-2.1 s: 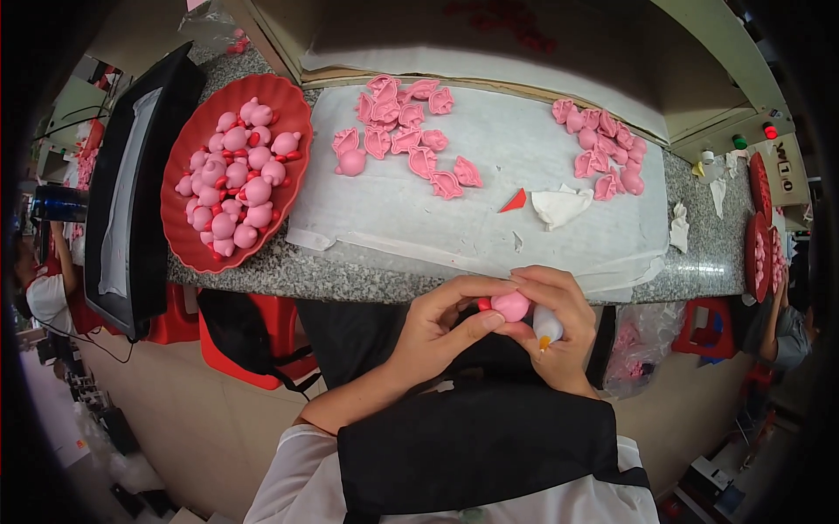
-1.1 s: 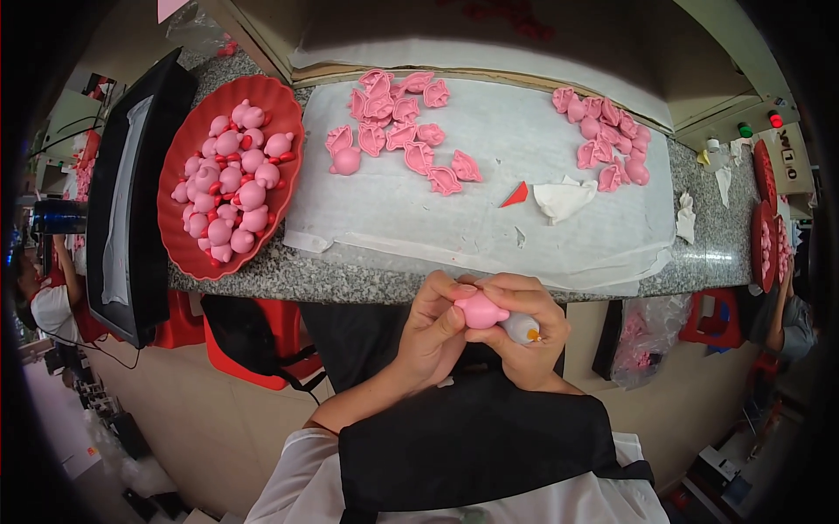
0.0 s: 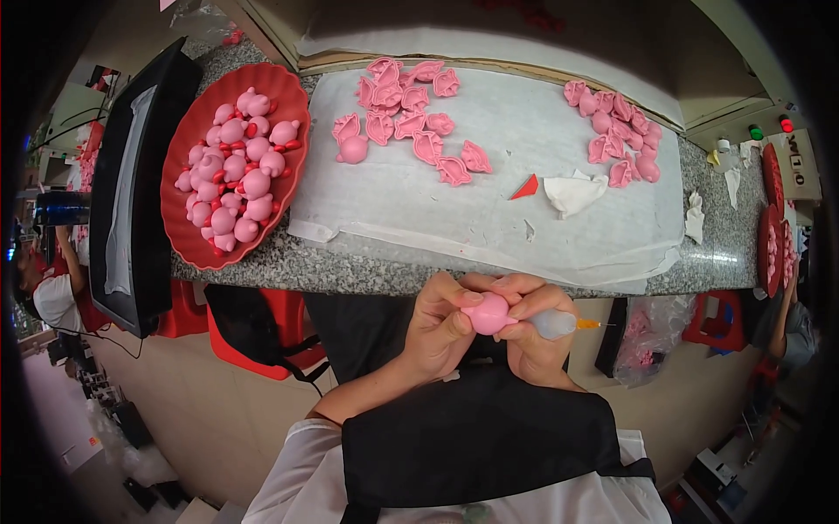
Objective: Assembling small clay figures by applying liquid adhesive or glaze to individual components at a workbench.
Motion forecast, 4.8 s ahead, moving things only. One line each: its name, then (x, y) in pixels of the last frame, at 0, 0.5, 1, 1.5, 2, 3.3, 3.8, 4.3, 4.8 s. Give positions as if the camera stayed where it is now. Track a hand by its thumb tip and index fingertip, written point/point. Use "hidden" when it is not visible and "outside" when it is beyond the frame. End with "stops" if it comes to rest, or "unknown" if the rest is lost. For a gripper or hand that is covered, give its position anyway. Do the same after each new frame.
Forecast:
pink round figure with red feet: (489, 313) (502, 315) (494, 307) (505, 304) (493, 285) (509, 288) (522, 290) (512, 292) (521, 287)
glue bottle with orange nozzle: (553, 324) (561, 311) (572, 303) (566, 292) (622, 231) (657, 292) (642, 284) (577, 296) (603, 296)
crumpled white tissue: (574, 193) (574, 193) (574, 193) (574, 193) (574, 193) (637, 262) (600, 273) (534, 278) (550, 284)
left hand: (458, 323)/(472, 306) (487, 332)/(488, 316) (508, 341)/(502, 280) (478, 278)/(526, 299) (467, 266)/(512, 276) (503, 302)/(507, 270) (539, 305)/(529, 266) (527, 298)/(519, 267) (501, 271)/(542, 282)
right hand: (499, 331)/(512, 316) (526, 330)/(530, 312) (527, 317)/(534, 288) (521, 310)/(527, 267) (591, 228)/(598, 204) (629, 276)/(641, 262) (618, 277)/(617, 262) (537, 289)/(552, 279) (562, 294)/(571, 276)

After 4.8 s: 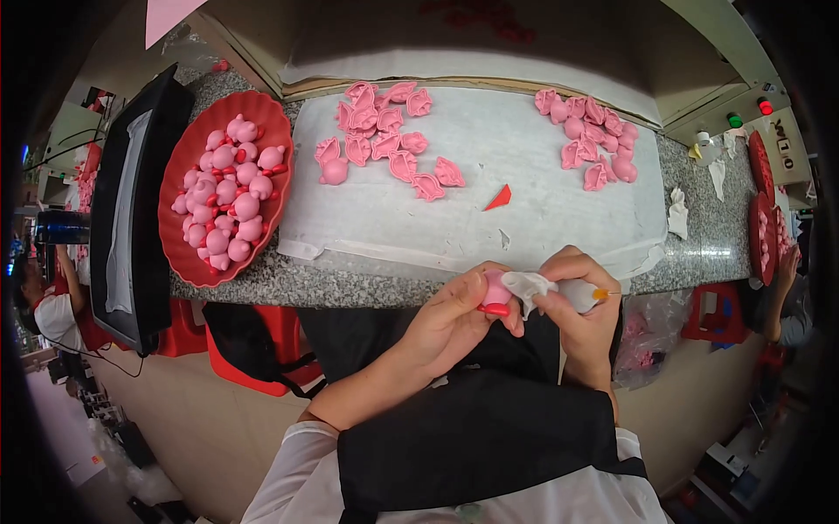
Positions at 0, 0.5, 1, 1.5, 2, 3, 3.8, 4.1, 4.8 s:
pink round figure with red feet: (496, 292) (495, 289) (501, 312) (500, 324) (500, 329) (493, 328) (525, 324) (539, 322) (522, 333)
glue bottle with orange nozzle: (578, 296) (603, 273) (557, 291) (557, 308) (558, 314) (550, 304) (560, 296) (586, 297) (576, 306)
crumpled white tissue: (527, 288) (565, 242) (553, 219) stops
left hand: (474, 278)/(517, 287) (470, 266)/(517, 288) (481, 286)/(517, 312) (492, 301)/(532, 309) (490, 301)/(534, 314) (480, 297)/(512, 331) (495, 288)/(516, 285) (528, 288)/(534, 310) (508, 305)/(541, 324)
right hand: (537, 297)/(545, 279) (570, 256)/(581, 238) (517, 318)/(517, 292) (519, 339)/(519, 316) (516, 345)/(519, 320) (510, 333)/(509, 314) (529, 317)/(525, 307) (564, 326)/(558, 317) (544, 329)/(539, 306)

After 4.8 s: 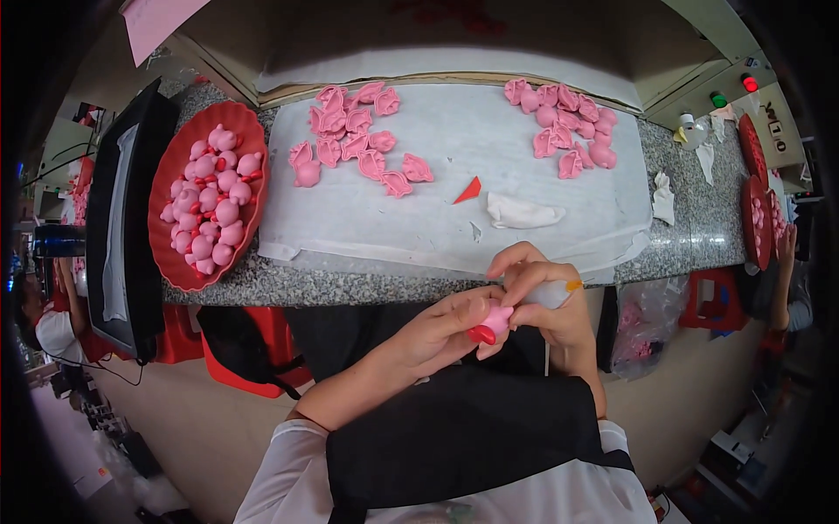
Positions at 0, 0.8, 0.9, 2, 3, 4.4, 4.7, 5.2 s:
pink round figure with red feet: (493, 322) (489, 323) (486, 311) (476, 291) (496, 281) (458, 269) (461, 276) (497, 277)
glue bottle with orange nozzle: (549, 293) (546, 296) (542, 286) (538, 283) (524, 270) (496, 286) (494, 295) (529, 286)
left hand: (475, 294)/(515, 314) (483, 298)/(514, 317) (475, 290)/(509, 308) (494, 317)/(478, 271) (490, 295)/(489, 275) (450, 278)/(456, 242) (433, 264)/(454, 245) (500, 299)/(493, 262)
right hand: (515, 318)/(510, 295) (508, 324)/(507, 302) (509, 312)/(509, 289) (498, 294)/(504, 268) (510, 283)/(502, 264) (461, 290)/(471, 251) (460, 297)/(473, 261) (488, 291)/(489, 253)

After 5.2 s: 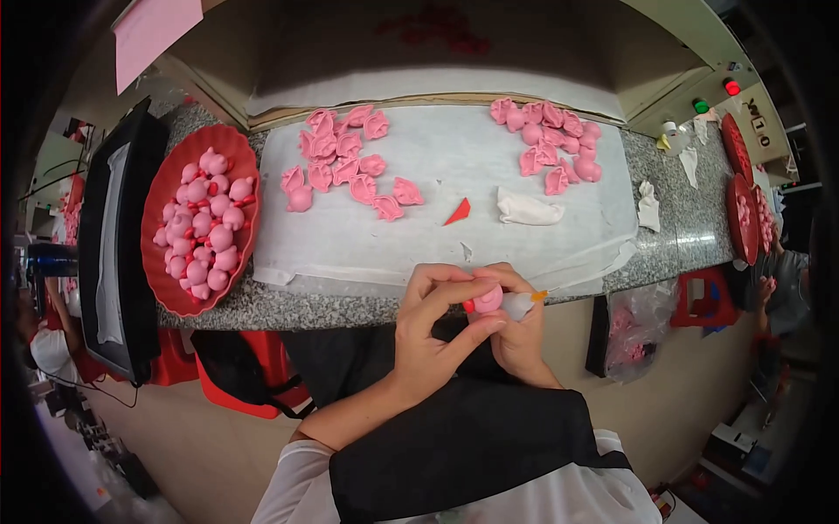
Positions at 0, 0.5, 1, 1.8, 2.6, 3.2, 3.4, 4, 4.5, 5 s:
pink round figure with red feet: (486, 299) (455, 305) (429, 298) (396, 286) (405, 286) (403, 289) (396, 286) (405, 292) (411, 287) (414, 288)
glue bottle with orange nozzle: (518, 305) (518, 316) (500, 295) (519, 251) (490, 279) (497, 277) (502, 252) (507, 268) (489, 279) (480, 281)
red and grey triangular scrap: (459, 212) (459, 212) (459, 212) (462, 250) (433, 274) (436, 280) (450, 255) (444, 277) stops
left hand: (490, 320)/(482, 285) (441, 317)/(450, 295) (444, 315)/(439, 282) (426, 305)/(403, 273) (429, 296)/(408, 276) (428, 298)/(405, 276) (407, 291)/(407, 262) (386, 274)/(435, 272) (405, 280)/(430, 265) (410, 279)/(434, 267)
right hand: (478, 312)/(477, 276) (471, 324)/(485, 302) (461, 303)/(464, 286) (467, 261)/(480, 252) (452, 267)/(459, 257) (444, 272)/(457, 261) (459, 261)/(473, 248) (455, 283)/(475, 258) (453, 283)/(462, 273) (451, 280)/(459, 273)

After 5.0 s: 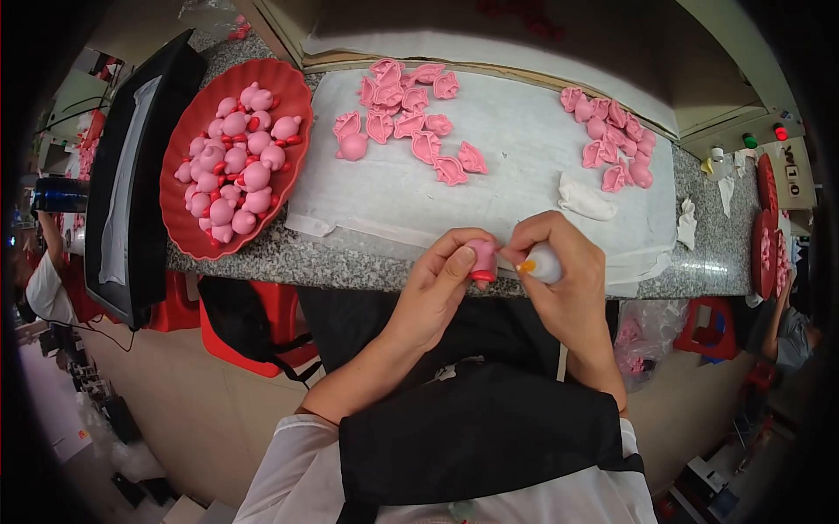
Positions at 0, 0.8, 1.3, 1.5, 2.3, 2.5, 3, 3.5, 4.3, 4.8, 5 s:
pink round figure with red feet: (481, 259) (504, 294) (506, 293) (505, 284) (508, 284) (506, 289) (441, 282) (181, 146) stops
glue bottle with orange nozzle: (543, 263) (552, 284) (550, 288) (551, 288) (561, 286) (557, 286) (563, 289) (569, 90) (602, 162) (563, 259) (548, 268)
red and grey triangular scrap: (501, 252) (543, 192) stops
pink hollow half shell: (472, 159) (472, 159) (472, 159) (472, 159) (472, 159) (472, 159) (472, 159) (472, 159) (462, 173) (468, 234) (473, 240)
small red feet piece: hidden hidden hidden hidden hidden hidden hidden hidden (564, 154) (519, 240) (502, 244)
left hand: (469, 250)/(493, 241) (483, 265)/(523, 277) (503, 279)/(519, 280) (504, 293)/(508, 270) (506, 306)/(514, 259) (504, 307)/(515, 271) (444, 294)/(441, 254) (316, 162)/(313, 121) (486, 196)/(487, 162) (469, 231)/(479, 205) (475, 246)/(477, 217)
right hand: (511, 258)/(524, 251) (506, 314)/(502, 272) (507, 313)/(508, 272) (508, 304)/(514, 269) (530, 283)/(533, 272) (530, 286)/(530, 275) (514, 283)/(523, 262) (544, 95)/(543, 78) (559, 164)/(570, 151) (519, 251)/(519, 229) (506, 258)/(507, 235)

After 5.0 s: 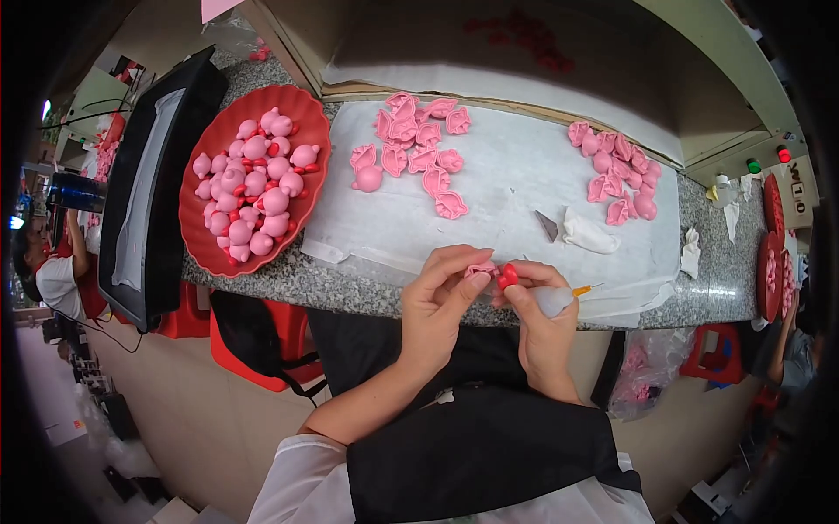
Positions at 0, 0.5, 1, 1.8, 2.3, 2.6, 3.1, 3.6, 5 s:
glue bottle with orange nozzle: (551, 300) (540, 311) (535, 299) (537, 299) (536, 302) (581, 307) (598, 375) (555, 390) (552, 391)
pink hollow half shell: (480, 272) (487, 289) (482, 282) (490, 288) (493, 294) (481, 287) (503, 310) (503, 313) (508, 318)
small red feet piece: (507, 276) (505, 287) (503, 285) (506, 292) (504, 306) (479, 309) (492, 331) (491, 333) (494, 338)
left hand: (481, 279)/(485, 250) (485, 297)/(487, 275) (479, 289)/(485, 270) (486, 283)/(493, 270) (484, 328)/(494, 269) (445, 289)/(487, 263) (464, 305)/(512, 289) (469, 308)/(515, 294) (474, 315)/(522, 300)
right hand: (510, 290)/(513, 268) (499, 299)/(509, 274) (492, 301)/(496, 272) (497, 298)/(501, 279) (512, 307)/(515, 278) (571, 319)/(582, 283) (559, 408)/(621, 349) (505, 412)/(569, 380) (501, 412)/(565, 385)

